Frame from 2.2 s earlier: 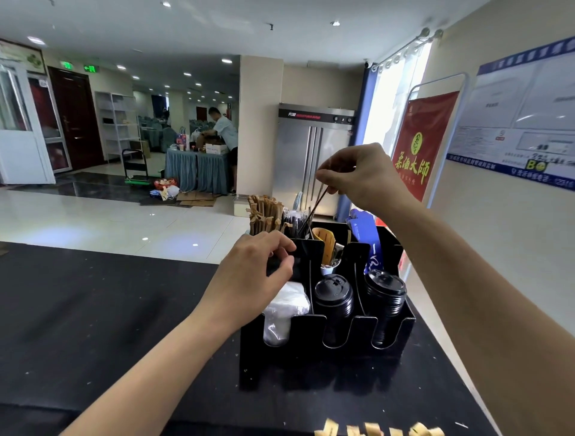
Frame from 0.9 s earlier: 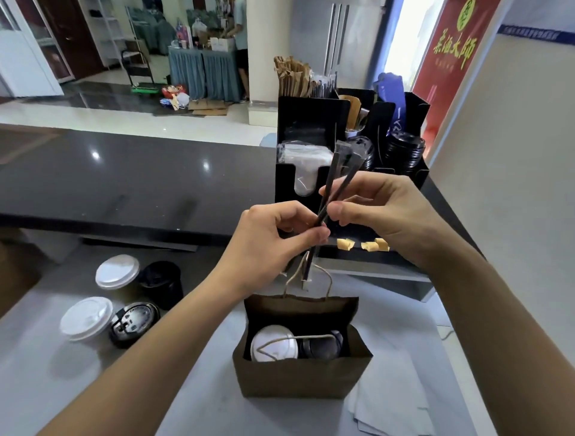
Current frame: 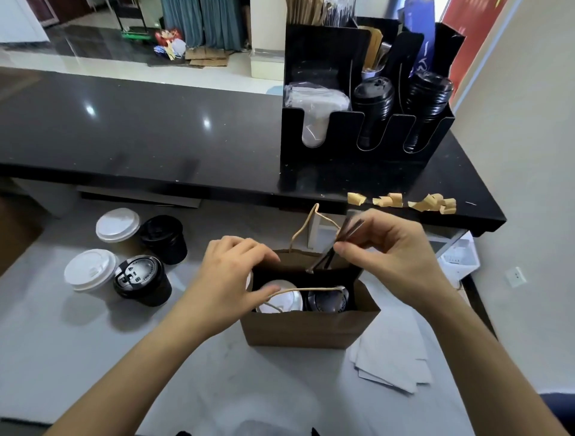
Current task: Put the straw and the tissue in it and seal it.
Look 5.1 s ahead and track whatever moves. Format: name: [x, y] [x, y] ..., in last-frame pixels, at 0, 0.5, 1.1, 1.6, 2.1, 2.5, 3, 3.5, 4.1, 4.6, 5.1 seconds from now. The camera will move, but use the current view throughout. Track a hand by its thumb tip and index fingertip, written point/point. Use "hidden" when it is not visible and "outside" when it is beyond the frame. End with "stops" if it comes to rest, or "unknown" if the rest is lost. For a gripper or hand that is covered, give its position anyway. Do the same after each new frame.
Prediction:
brown paper bag with handles: [307, 304] [301, 298] [303, 296] [311, 294] [302, 299] [302, 300] [301, 301] [303, 301] [304, 299] [295, 301] [301, 298]
white tissue: [388, 352] [388, 352] [388, 352] [388, 352] [388, 352] [399, 334] [401, 340] [405, 342] [411, 319] [326, 251] [293, 296]
left hand: [280, 289]/[276, 265] [284, 325]/[277, 244] [283, 329]/[274, 236] [281, 331]/[275, 240] [275, 340]/[276, 246] [273, 339]/[278, 249] [273, 336]/[277, 250] [272, 336]/[278, 253] [278, 338]/[279, 254] [275, 336]/[277, 252] [276, 334]/[276, 250]
right hand: [338, 250]/[340, 242] [310, 269]/[305, 264] [302, 271]/[293, 262] [375, 264]/[369, 260] [378, 357]/[379, 336] [374, 376]/[376, 352] [396, 357]/[390, 330] [410, 352]/[403, 330] [419, 316]/[428, 296] [322, 270]/[315, 267] [301, 300]/[294, 299]

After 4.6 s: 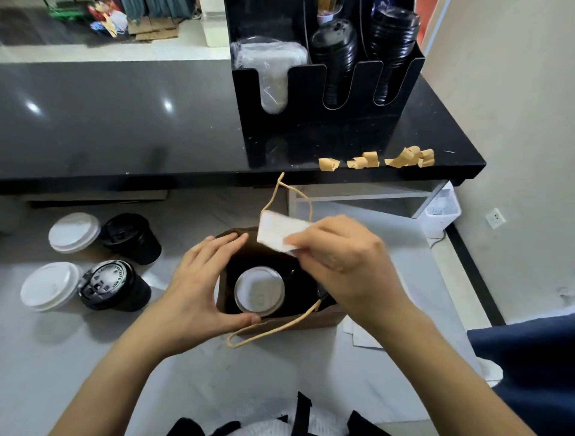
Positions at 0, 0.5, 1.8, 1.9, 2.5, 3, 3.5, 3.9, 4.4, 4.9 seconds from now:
brown paper bag with handles: [277, 284] [282, 281] [284, 286] [284, 286] [285, 289] [286, 291] stops
white tissue: [284, 234] [267, 283] [280, 270] [280, 270] [280, 270] [280, 270] hidden hidden hidden hidden
left hand: [259, 326]/[249, 236] [259, 323]/[247, 234] [223, 273]/[221, 257] [213, 274]/[210, 265] [226, 294]/[237, 281] [234, 284]/[233, 283] [238, 276]/[224, 277] [241, 279]/[247, 264] [249, 279]/[248, 267] [245, 274]/[250, 264]
right hand: [298, 248]/[291, 247] [284, 281]/[277, 281] [355, 257]/[352, 261] [359, 257]/[350, 267] [332, 294]/[330, 273] [338, 281]/[340, 283] [340, 273]/[350, 265] [341, 274]/[336, 265] [326, 274]/[327, 266] [330, 271]/[331, 268]

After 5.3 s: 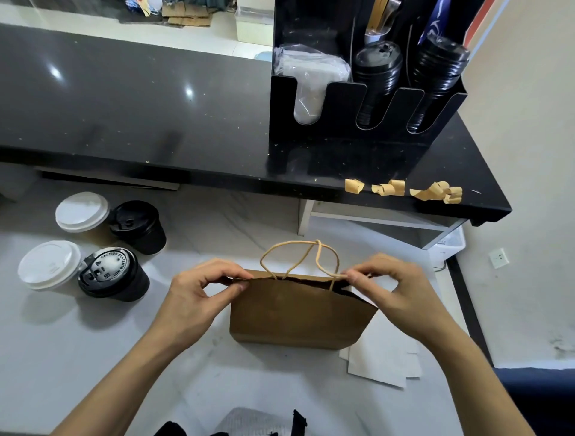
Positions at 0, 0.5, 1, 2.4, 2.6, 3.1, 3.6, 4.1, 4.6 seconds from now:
brown paper bag with handles: [300, 309] [299, 309] [297, 311] [285, 323] [280, 319] [279, 318] [283, 315] [288, 316] [290, 316]
tan sealing sticker: [354, 186] [353, 185] [357, 176] [240, 283] [240, 280] [246, 281] [249, 298] [249, 301] [251, 293]
left hand: [242, 287]/[250, 279] [242, 288]/[251, 280] [243, 289]/[249, 282] [238, 296]/[234, 289] [237, 297]/[231, 289] [239, 297]/[250, 278] [237, 295]/[251, 288] [237, 295]/[253, 285] [248, 298]/[258, 286]
right hand: [349, 275]/[346, 277] [349, 184]/[357, 177] [356, 174]/[357, 177] [243, 298]/[245, 294] [241, 293]/[243, 290] [245, 292]/[246, 286] [259, 304]/[257, 304] [260, 299]/[257, 299] [255, 318]/[257, 308]

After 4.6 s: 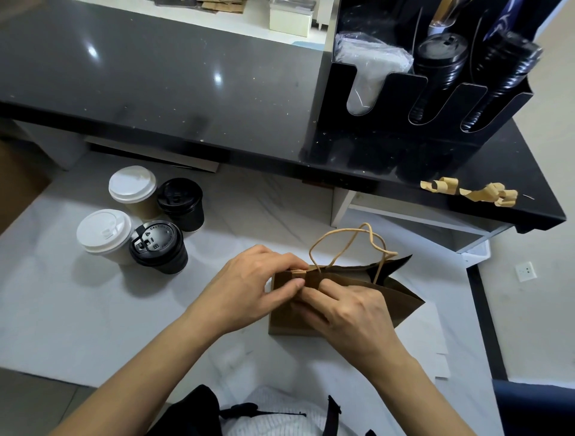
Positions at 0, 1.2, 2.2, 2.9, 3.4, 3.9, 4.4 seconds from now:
brown paper bag with handles: [340, 301] [321, 291] [324, 291] [319, 282] stops
tan sealing sticker: [298, 275] hidden hidden [281, 240] [279, 242] [278, 245] [276, 249]
tan sealing sticker: [430, 186] [430, 186] [430, 186] [430, 186] [430, 186] [433, 187] [437, 170]
left hand: [298, 279]/[306, 269] [281, 260]/[282, 257] [333, 281]/[332, 259] [353, 266]/[354, 240] [351, 266]/[354, 242] [349, 273]/[354, 248] [349, 275]/[353, 250]
right hand: [301, 300]/[303, 291] [373, 279]/[379, 273] [373, 279]/[371, 270] [378, 270]/[384, 259] [408, 232]/[410, 225] [439, 193]/[450, 184] [445, 163]/[448, 167]

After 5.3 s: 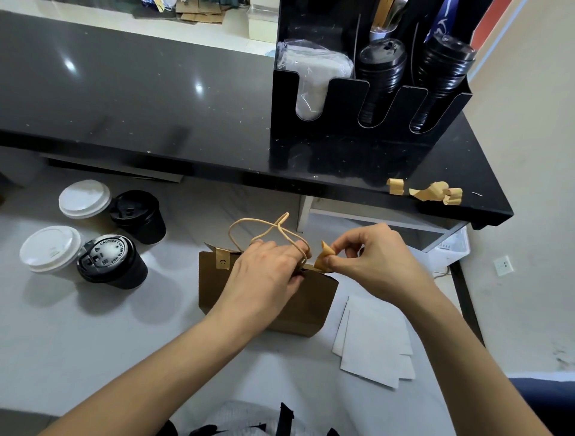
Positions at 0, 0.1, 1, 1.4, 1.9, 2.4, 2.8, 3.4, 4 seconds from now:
tan sealing sticker: [324, 257] [322, 257] [322, 258] [319, 271] [315, 282] [317, 284] [320, 283] [322, 284] [320, 280]
left hand: [304, 274]/[308, 253] [309, 269]/[310, 254] [314, 269]/[315, 259] [314, 265]/[320, 260] [312, 269]/[320, 262] [309, 269]/[321, 265] [321, 270]/[318, 269] [321, 268]/[318, 272] [314, 270]/[312, 258]
right hand: [319, 256]/[328, 263] [317, 257]/[328, 265] [318, 262]/[327, 271] [317, 279]/[324, 279] [327, 295]/[321, 296] [326, 292]/[323, 291] [322, 304]/[320, 304] [332, 282]/[343, 272] [323, 273]/[325, 270]

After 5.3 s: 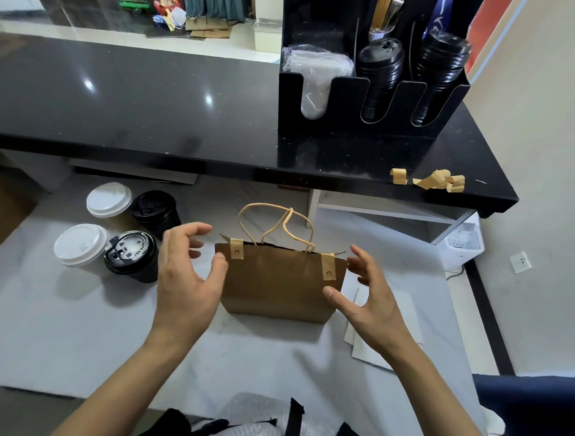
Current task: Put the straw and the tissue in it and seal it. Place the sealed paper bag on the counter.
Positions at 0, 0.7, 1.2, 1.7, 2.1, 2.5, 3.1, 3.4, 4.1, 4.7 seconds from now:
brown paper bag with handles: [280, 283] [281, 284] [283, 296] [203, 329] [5, 423] outside outside outside outside outside
tan sealing sticker: [237, 249] [237, 250] [223, 251] [94, 295] outside outside hidden outside outside outside
tan sealing sticker: [329, 267] [329, 264] [324, 242] [240, 242] [44, 293] outside outside outside outside outside
left hand: [219, 254]/[211, 229] [238, 309]/[234, 283] [233, 333]/[210, 289] [145, 399]/[85, 364] outside outside unknown
right hand: [325, 293]/[351, 246] [319, 320]/[334, 285] [327, 311]/[339, 268] [254, 335]/[267, 255] [95, 401]/[101, 293] outside outside outside outside outside

